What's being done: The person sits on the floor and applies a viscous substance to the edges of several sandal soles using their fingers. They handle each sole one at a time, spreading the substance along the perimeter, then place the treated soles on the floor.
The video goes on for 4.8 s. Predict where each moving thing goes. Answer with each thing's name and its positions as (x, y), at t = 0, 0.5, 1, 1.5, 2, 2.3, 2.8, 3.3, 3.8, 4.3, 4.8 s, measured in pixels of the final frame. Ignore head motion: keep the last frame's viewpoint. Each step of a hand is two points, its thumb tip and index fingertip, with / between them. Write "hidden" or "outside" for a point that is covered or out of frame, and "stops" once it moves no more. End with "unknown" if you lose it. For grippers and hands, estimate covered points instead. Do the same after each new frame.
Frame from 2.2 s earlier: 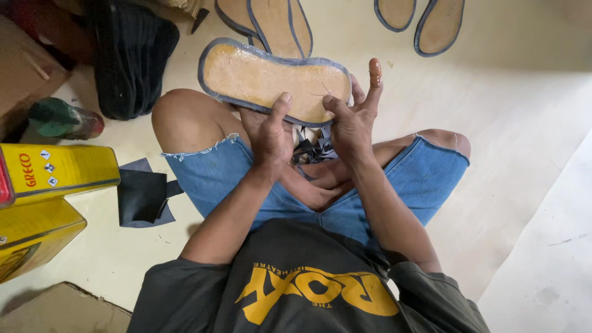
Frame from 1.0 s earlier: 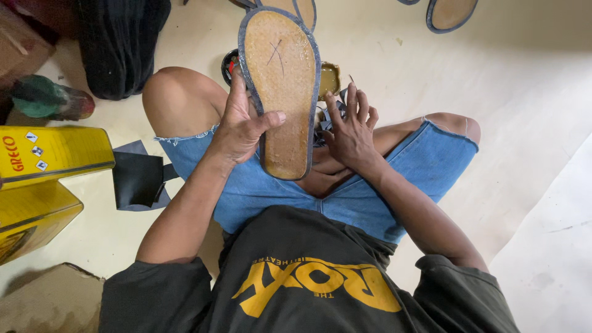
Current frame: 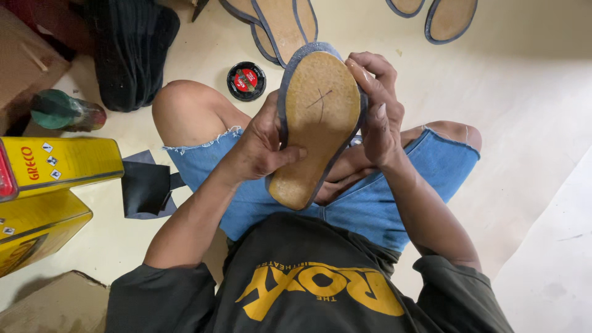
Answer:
tan sandal sole with gray edging: (314, 127) (296, 112) (316, 141) (284, 95) (270, 77) (305, 119) (312, 157) (313, 123) (290, 96) (281, 87) (311, 133)
left hand: (307, 152)/(300, 93) (302, 120)/(278, 64) (309, 156)/(310, 96) (285, 98)/(266, 68) (270, 83)/(245, 60) (168, 79)/(259, 91) (311, 152)/(333, 117) (311, 126)/(311, 90) (283, 94)/(269, 57) (266, 76)/(254, 52) (307, 117)/(304, 80)
right hand: (379, 104)/(349, 69) (327, 165)/(312, 134) (330, 94)/(326, 65) (315, 130)/(311, 115) (331, 112)/(365, 66) (369, 104)/(408, 30) (343, 133)/(326, 107) (334, 142)/(353, 72) (332, 182)/(323, 113) (340, 179)/(326, 138) (316, 142)/(321, 90)

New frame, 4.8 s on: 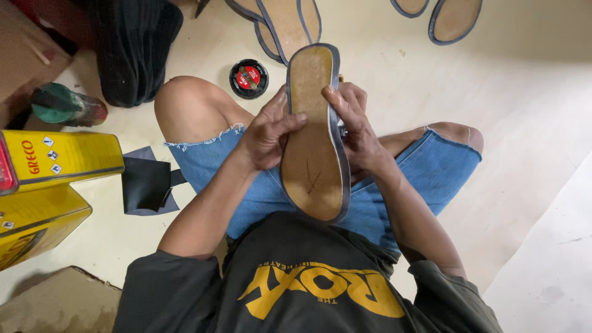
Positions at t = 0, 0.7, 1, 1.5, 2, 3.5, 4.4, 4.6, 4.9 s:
tan sandal sole with gray edging: (314, 132) (294, 124) (307, 136) (308, 126) (310, 141) (508, 24) (496, 31) stops
tan sandal sole with gray edging: (286, 22) (286, 22) (286, 22) (286, 22) (286, 22) (286, 22) (276, 7) outside (260, 13)
left hand: (310, 115)/(308, 78) (294, 111)/(293, 78) (305, 131)/(311, 88) (298, 126)/(306, 82) (307, 125)/(310, 86) (289, 20)/(281, 10) (294, 36)/(243, 3) (272, 3)/(264, 1) (260, 6)/outside
right hand: (319, 141)/(325, 89) (338, 124)/(310, 128) (337, 65)/(329, 56) (349, 74)/(348, 33) (341, 87)/(332, 50) (486, 68)/(535, 36) (436, 84)/(454, 58) (407, 86)/(430, 52) (322, 117)/(328, 86)

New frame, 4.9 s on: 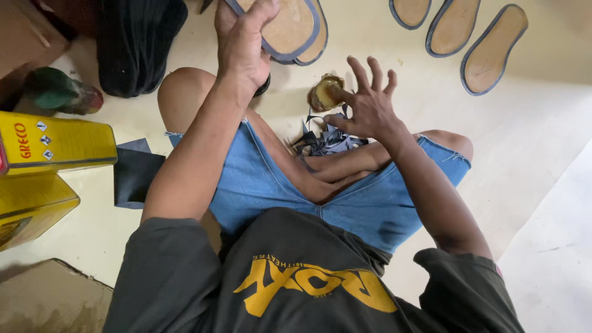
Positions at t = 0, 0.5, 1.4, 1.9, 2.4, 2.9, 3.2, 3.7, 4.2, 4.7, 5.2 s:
tan sandal sole with gray edging: (273, 14) (205, 47) (315, 94) (304, 82) (289, 68) (297, 70) (305, 79) (330, 101) (339, 131) (338, 137) (332, 120)
left hand: (274, 7)/outside (214, 70)/(192, 28) (317, 133)/(316, 97) (311, 122)/(310, 83) (295, 84)/(283, 58) (301, 72)/(287, 62) (307, 76)/(298, 71) (327, 123)/(335, 95) (330, 161)/(348, 138) (323, 168)/(339, 143) (327, 147)/(337, 117)
right hand: (324, 121)/(331, 91) (330, 117)/(335, 92) (385, 68)/(363, 35) (354, 100)/(338, 67) (352, 130)/(340, 94) (332, 123)/(354, 86) (340, 117)/(345, 92) (330, 122)/(346, 81) (354, 85)/(377, 38) (372, 72)/(375, 51) (365, 81)/(365, 63)

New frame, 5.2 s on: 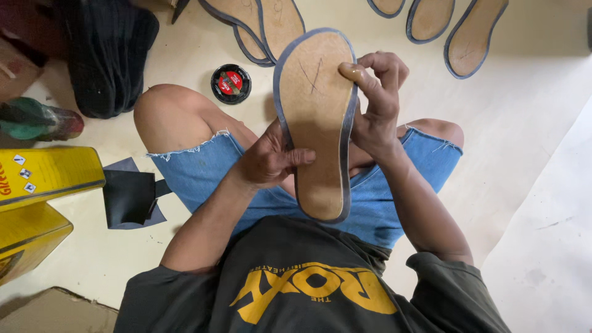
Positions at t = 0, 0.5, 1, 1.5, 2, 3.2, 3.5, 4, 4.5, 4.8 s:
tan sandal sole with gray edging: (317, 125) (305, 108) (294, 93) (268, 74) (259, 70) (280, 121) (293, 127) (299, 131) (292, 112) (271, 90)
left hand: (315, 155)/(322, 122) (300, 113)/(303, 95) (287, 87)/(295, 79) (264, 73)/(265, 66) (251, 92)/(239, 79) (274, 137)/(262, 74) (280, 145)/(286, 105) (286, 152)/(293, 110) (290, 136)/(271, 74) (266, 103)/(229, 44)
right hand: (346, 84)/(344, 67) (331, 128)/(321, 116) (309, 127)/(307, 91) (321, 110)/(319, 90) (330, 87)/(384, 45) (332, 99)/(335, 87) (372, 74)/(346, 86) (357, 86)/(327, 75) (345, 104)/(320, 81) (341, 128)/(322, 96)

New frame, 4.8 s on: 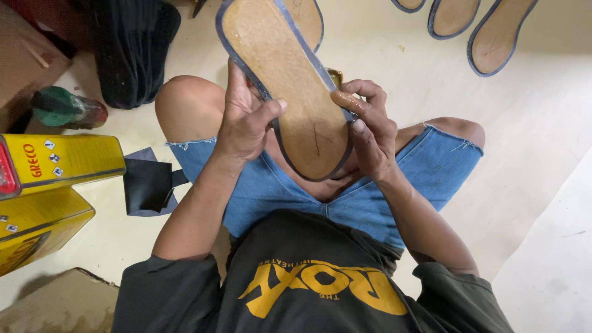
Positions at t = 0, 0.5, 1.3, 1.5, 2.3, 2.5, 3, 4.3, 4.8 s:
tan sandal sole with gray edging: (288, 85) (280, 68) (296, 71) (309, 82) (329, 150) (327, 165) (321, 140) (275, 67) (288, 64)
left hand: (283, 98)/(249, 39) (273, 74)/(242, 58) (291, 77)/(279, 69) (299, 87)/(284, 62) (315, 160)/(334, 112) (315, 168)/(339, 125) (314, 150)/(323, 92) (266, 73)/(252, 63) (276, 70)/(262, 60)
right hand: (357, 124)/(339, 92) (351, 131)/(360, 88) (345, 109)/(371, 65) (353, 119)/(364, 73) (348, 95)/(346, 63) (338, 116)/(323, 89) (346, 117)/(335, 99) (334, 113)/(318, 102) (358, 84)/(345, 64)

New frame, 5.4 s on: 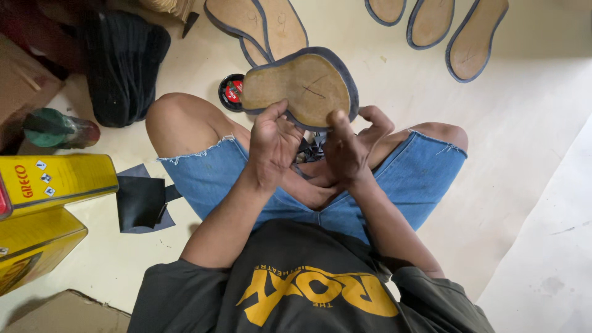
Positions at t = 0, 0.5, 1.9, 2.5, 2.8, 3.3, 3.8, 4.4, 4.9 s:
tan sandal sole with gray edging: (296, 90) (300, 107) (313, 166) (265, 120) (266, 122) (298, 137) (299, 126) (309, 139) (308, 153)
left hand: (284, 93)/(290, 89) (291, 107)/(272, 76) (305, 173)/(316, 123) (257, 131)/(251, 80) (258, 130)/(250, 82) (281, 145)/(303, 105) (292, 138)/(289, 82) (303, 152)/(304, 96) (296, 160)/(307, 103)
right hand: (341, 120)/(333, 112) (314, 132)/(328, 89) (319, 111)/(342, 50) (306, 117)/(310, 102) (321, 108)/(322, 76) (371, 75)/(350, 72) (344, 118)/(330, 82) (359, 127)/(341, 77) (362, 110)/(318, 89)

